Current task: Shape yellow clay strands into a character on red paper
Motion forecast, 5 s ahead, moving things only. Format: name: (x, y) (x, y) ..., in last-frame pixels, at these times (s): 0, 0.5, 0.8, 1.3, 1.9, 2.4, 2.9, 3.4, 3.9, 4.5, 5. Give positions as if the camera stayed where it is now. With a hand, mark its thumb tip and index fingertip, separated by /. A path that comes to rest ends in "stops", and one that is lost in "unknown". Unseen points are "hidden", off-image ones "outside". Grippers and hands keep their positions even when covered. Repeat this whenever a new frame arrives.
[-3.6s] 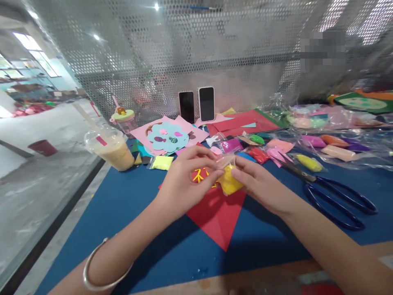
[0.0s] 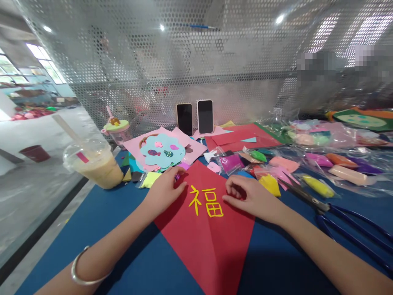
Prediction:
yellow clay 礻 radical: (195, 200) (195, 200) (195, 200) (195, 200) (195, 200) (195, 200) (195, 200) (195, 200) (199, 206) (201, 206) (203, 207)
left hand: (184, 182)/(186, 176) (188, 184)/(193, 181) (191, 223)/(200, 215) (198, 229)/(203, 215) (197, 228)/(205, 217) (195, 225)/(204, 217) (206, 236)/(207, 215) (205, 233)/(206, 217) (195, 220)/(198, 208) (195, 218)/(200, 208) (199, 212)/(200, 209)
right hand: (225, 197)/(232, 196) (228, 185)/(224, 181) (224, 201)/(210, 200) (220, 214)/(202, 213) (219, 216)/(203, 216) (218, 217)/(204, 219) (218, 215)/(205, 213) (219, 212)/(210, 214) (216, 214)/(204, 212) (230, 196)/(222, 191) (232, 189)/(223, 186)

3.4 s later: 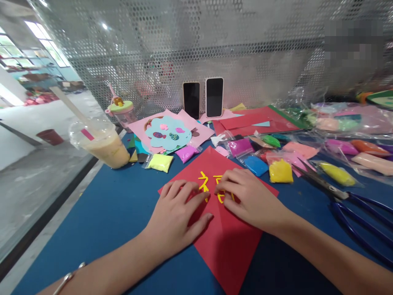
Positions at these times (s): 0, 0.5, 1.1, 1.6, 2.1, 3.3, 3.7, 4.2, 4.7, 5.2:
red square paper sheet: (217, 203) (217, 203) (217, 203) (217, 203) (224, 206) (212, 172) (204, 173) (202, 181) (208, 180) (208, 178)
yellow clay 礻 radical: (204, 183) (205, 185) (207, 186) (208, 187) (212, 190) (190, 170) (190, 170) (190, 170) (195, 169) (192, 158)
left hand: (209, 212)/(210, 197) (199, 200)/(203, 189) (200, 198)/(205, 189) (204, 192)/(204, 190) (204, 194)/(205, 193) (187, 182)/(191, 171) (212, 224)/(218, 208) (202, 201)/(207, 199) (189, 172)/(189, 173) (179, 159)/(181, 153)
right hand: (224, 193)/(215, 195) (221, 195)/(208, 193) (236, 179)/(228, 174) (239, 172)/(230, 169) (240, 168)/(230, 161) (227, 135)/(223, 129) (218, 140)/(213, 136) (229, 155)/(228, 158) (231, 160)/(226, 160) (229, 163)/(224, 155)

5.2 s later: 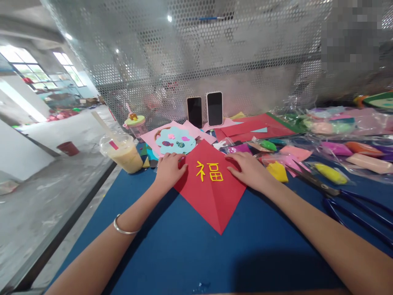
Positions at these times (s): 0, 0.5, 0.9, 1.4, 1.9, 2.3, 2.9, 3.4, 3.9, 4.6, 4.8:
red square paper sheet: (211, 179) (208, 171) (207, 170) (210, 185) (212, 186) stops
yellow clay 礻 radical: (201, 170) (201, 170) (201, 170) (201, 170) (199, 177) (193, 173) (145, 190) stops
left hand: (185, 164)/(188, 158) (180, 150)/(181, 146) (179, 150)/(179, 147) (190, 170)/(190, 172) (196, 180)/(194, 183) (186, 174)/(185, 178) (142, 191)/(141, 193) (202, 175)/(202, 175) (209, 170)/(209, 171) (210, 171)/(210, 171) (208, 167)/(206, 168)
right hand: (230, 166)/(225, 159) (235, 155)/(234, 148) (234, 156)/(235, 152) (234, 166)/(234, 163) stops

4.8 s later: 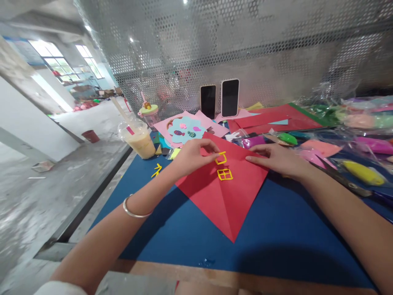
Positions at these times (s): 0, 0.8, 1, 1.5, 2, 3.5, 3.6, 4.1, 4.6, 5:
yellow clay 口 loop with top bar: (220, 157) (169, 168) stops
left hand: (218, 155)/(217, 156) (171, 164)/(170, 166) (168, 163)/(168, 164) (168, 165)/(168, 165) (204, 168)/(204, 169) (225, 169)/(226, 172) (226, 170)/(227, 170) (228, 170)/(228, 173) (225, 171)/(229, 171) (223, 168)/(227, 169)

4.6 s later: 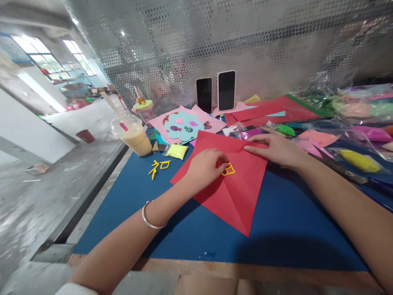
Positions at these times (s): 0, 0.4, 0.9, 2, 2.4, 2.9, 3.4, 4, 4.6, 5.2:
red square paper sheet: (223, 175) (223, 175) (223, 175) (219, 171) (219, 169) (223, 168) (225, 164) (225, 158) stops
yellow clay 田 grid: (228, 170) (227, 169) (226, 168) (218, 164) (219, 160) (220, 160) (218, 160) (219, 156) (223, 154) (222, 153)
left hand: (223, 165)/(227, 164) (221, 162)/(225, 162) (220, 171)/(222, 168) (226, 169)/(220, 161) (228, 166)/(221, 157) (227, 163)/(222, 159) (229, 160)/(221, 157) (225, 160)/(220, 159) (221, 162)/(220, 159) (215, 156)/(215, 156)
right hand: (243, 148)/(244, 144) (243, 148)/(243, 146) (244, 145)/(240, 145) (237, 161)/(230, 155) (238, 156)/(230, 150) (235, 163)/(230, 151) (233, 167)/(232, 154) (235, 164)/(233, 152) (237, 159)/(235, 144) (236, 159)/(233, 144)

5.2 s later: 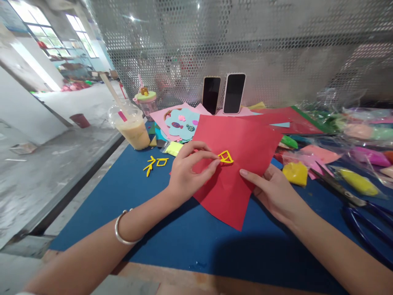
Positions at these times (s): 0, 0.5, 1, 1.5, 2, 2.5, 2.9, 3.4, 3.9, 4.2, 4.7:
red square paper sheet: (230, 164) (229, 168) (225, 173) (232, 176) (241, 173) (242, 173) (241, 172) (240, 171) (240, 172) (240, 171) (233, 181)
yellow clay 田 grid: (225, 158) (226, 160) (225, 160) (180, 161) (159, 172) stops
left hand: (218, 161)/(218, 161) (220, 169)/(220, 157) (219, 165)/(219, 161) (173, 160)/(177, 159) (154, 173)/(156, 171) (147, 174)/(155, 173) (160, 169)/(163, 170) (163, 170)/(163, 172) (153, 166)/(158, 166) (149, 179)/(154, 170) (148, 179)/(150, 167)
right hand: (240, 166)/(238, 150) (243, 166)/(240, 148) (239, 170)/(234, 156) (246, 165)/(244, 159) (250, 167)/(251, 158) (251, 169)/(251, 160) (249, 168)/(250, 159) (250, 167)/(250, 159) (250, 168)/(250, 160) (252, 169)/(251, 160) (247, 169)/(246, 163)

